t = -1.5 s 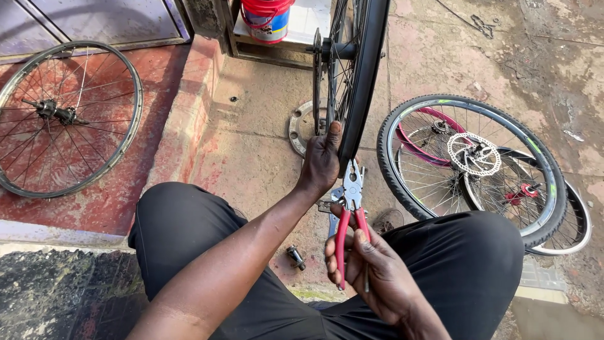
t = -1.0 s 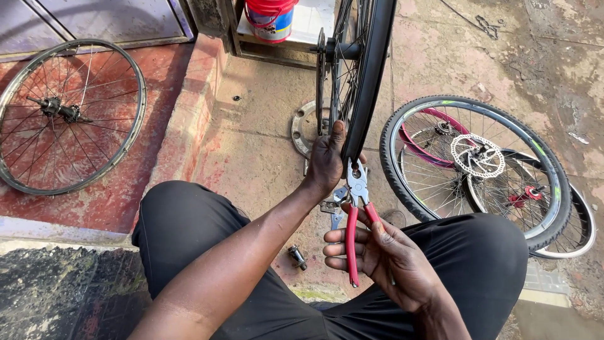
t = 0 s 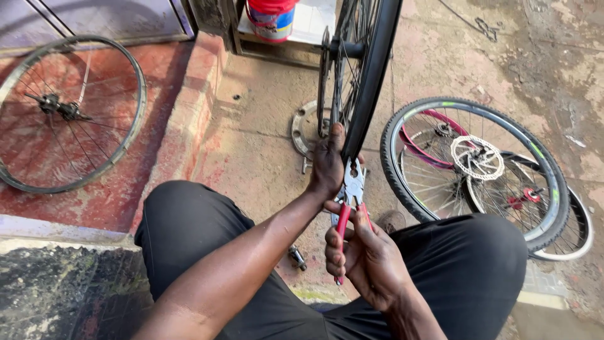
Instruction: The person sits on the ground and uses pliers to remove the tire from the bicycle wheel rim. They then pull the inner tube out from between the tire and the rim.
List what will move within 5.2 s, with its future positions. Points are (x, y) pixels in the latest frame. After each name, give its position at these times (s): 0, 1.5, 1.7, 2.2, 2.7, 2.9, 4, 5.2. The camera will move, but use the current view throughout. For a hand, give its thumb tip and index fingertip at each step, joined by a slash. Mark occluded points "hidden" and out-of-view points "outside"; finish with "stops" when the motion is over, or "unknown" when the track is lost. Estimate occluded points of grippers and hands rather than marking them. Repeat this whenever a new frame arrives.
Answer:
red-handled pliers: (352, 208) (382, 223) (380, 223) (378, 224) (377, 225) stops
black-rimmed bicycle wheel: (362, 59) (362, 66) (362, 66) (363, 67) (367, 70) (366, 70) stops
left hand: (334, 125)/(361, 160) (331, 150)/(335, 153) (326, 142)/(338, 152) (333, 131)/(340, 139) (357, 132)/(352, 129) (354, 147)/(356, 145) (348, 154)/(347, 155) (332, 113)/(346, 98)
right hand: (355, 215)/(326, 204) (386, 230)/(361, 222) (381, 232)/(361, 222) (379, 231)/(360, 223) (375, 234)/(359, 224) (376, 232)/(358, 224) (375, 232)/(358, 224) (371, 232)/(355, 224)

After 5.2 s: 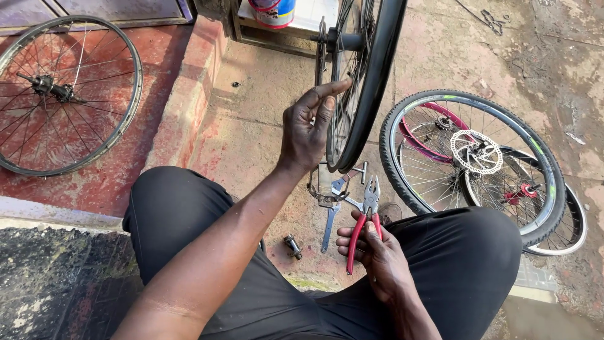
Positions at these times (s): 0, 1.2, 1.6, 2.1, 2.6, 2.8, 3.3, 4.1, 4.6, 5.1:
left hand: (331, 99)/(346, 83) (330, 111)/(331, 121) (333, 108)/(334, 115) (342, 129)/(334, 132) (326, 123)/(332, 132) (325, 125)/(331, 134) (343, 121)/(347, 129) (338, 142)/(338, 150) (332, 145)/(329, 145) (329, 146)/(335, 148)

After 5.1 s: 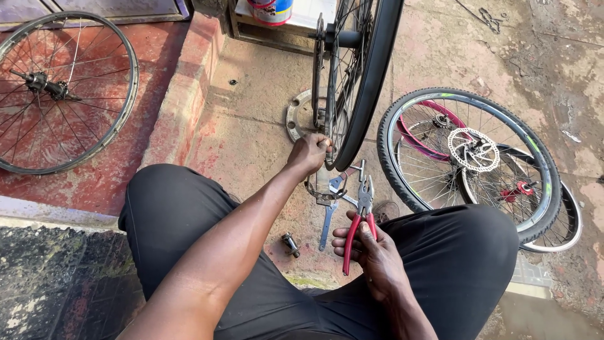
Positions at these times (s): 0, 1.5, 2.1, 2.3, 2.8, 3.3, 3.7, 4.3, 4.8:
red-handled pliers: (363, 214) (361, 214) (361, 215) (360, 214) (357, 217) (346, 223) (343, 220) (339, 200) (337, 208)
black-rimmed bicycle wheel: (361, 55) (361, 54) (363, 54) (362, 54) (363, 51) (362, 50) (364, 44) (363, 43) (362, 34)
left hand: (327, 144)/(333, 146) (338, 140)/(333, 148) (331, 145)/(330, 145) (335, 146)/(335, 151) (334, 150)/(320, 148) (339, 147)/(324, 154) (345, 116)/(349, 125) (344, 113)/(353, 108) (337, 105)/(351, 119)
right hand: (362, 220)/(347, 213) (359, 220)/(344, 214) (360, 222)/(345, 215) (358, 221)/(344, 214) (356, 222)/(342, 217) (342, 234)/(329, 222) (341, 236)/(322, 217) (343, 219)/(319, 194) (345, 225)/(318, 203)

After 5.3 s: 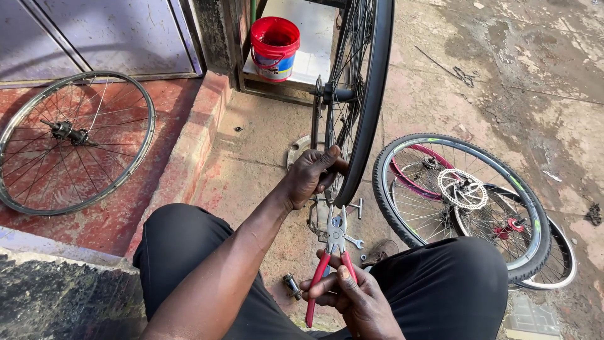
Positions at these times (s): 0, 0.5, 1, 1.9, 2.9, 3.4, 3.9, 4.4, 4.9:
red-handled pliers: (336, 252) (338, 245) (340, 219) (346, 233) (343, 232) (344, 236) (349, 229) (346, 232) (367, 239)
left hand: (337, 150)/(349, 171) (327, 142)/(354, 145) (341, 153)/(353, 165) (345, 157)/(360, 193) (344, 157)/(359, 190) (345, 158)/(359, 194) (350, 148)/(365, 197) (357, 177)/(363, 199) (347, 161)/(363, 173)
right hand: (342, 269)/(324, 252) (344, 263)/(324, 244) (346, 230)/(319, 216) (353, 233)/(317, 234) (348, 234)/(313, 231) (340, 238)/(312, 236) (351, 229)/(313, 229) (338, 230)/(313, 235) (373, 246)/(334, 235)

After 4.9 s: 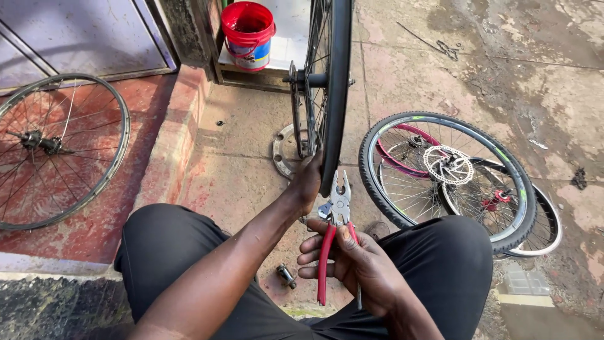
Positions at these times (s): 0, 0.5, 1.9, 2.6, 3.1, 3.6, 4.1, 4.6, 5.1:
red-handled pliers: (339, 225) (333, 219) (336, 214) (343, 214) (326, 248) (325, 260) (325, 271) stops
small round silver spoke wrench: hidden hidden hidden hidden hidden (315, 210) (357, 182) (329, 180) (323, 178)
left hand: (321, 146)/(338, 157) (320, 152)/(332, 174) (319, 165)/(328, 174) (325, 188)/(322, 167) (320, 168)/(316, 163) (319, 162)/(316, 176) (318, 144)/(322, 164) (317, 162)/(319, 173) (311, 155)/(318, 170)
right hand: (342, 232)/(307, 223) (336, 223)/(302, 221) (320, 215)/(295, 218) (338, 217)/(305, 216) (319, 266)/(322, 253) (310, 218)/(310, 219) (355, 179)/(355, 170) (322, 182)/(325, 172) (320, 175)/(323, 170)

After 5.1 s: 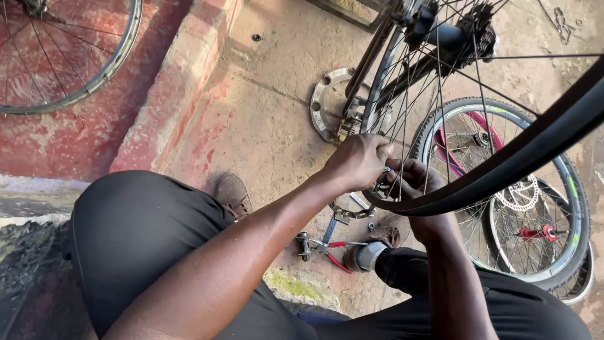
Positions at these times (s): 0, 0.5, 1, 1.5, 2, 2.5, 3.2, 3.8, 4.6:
black-rimmed bicycle wheel: (462, 61) (459, 58) (457, 60) (456, 59) (455, 61) (457, 60) (449, 59) (448, 59) (456, 59)
small round silver spoke wrench: (385, 176) (385, 178) (385, 177) (385, 178) (385, 178) (389, 176) (385, 179) (385, 177) (398, 185)
left hand: (388, 149)/(386, 169) (386, 151)/(377, 170) (389, 154)/(377, 170) (391, 155)/(377, 170) (397, 153)/(379, 171) (393, 152)/(377, 171) (383, 161)/(377, 170) (393, 162)/(376, 179) (376, 151)/(373, 158)
right hand: (384, 172)/(388, 164) (385, 168)/(391, 162) (379, 174)/(380, 169) (384, 168)/(383, 165) (381, 181)/(385, 170) (382, 174)/(388, 170) (387, 176)/(392, 172) (380, 175)/(384, 172) (399, 167)/(401, 165)

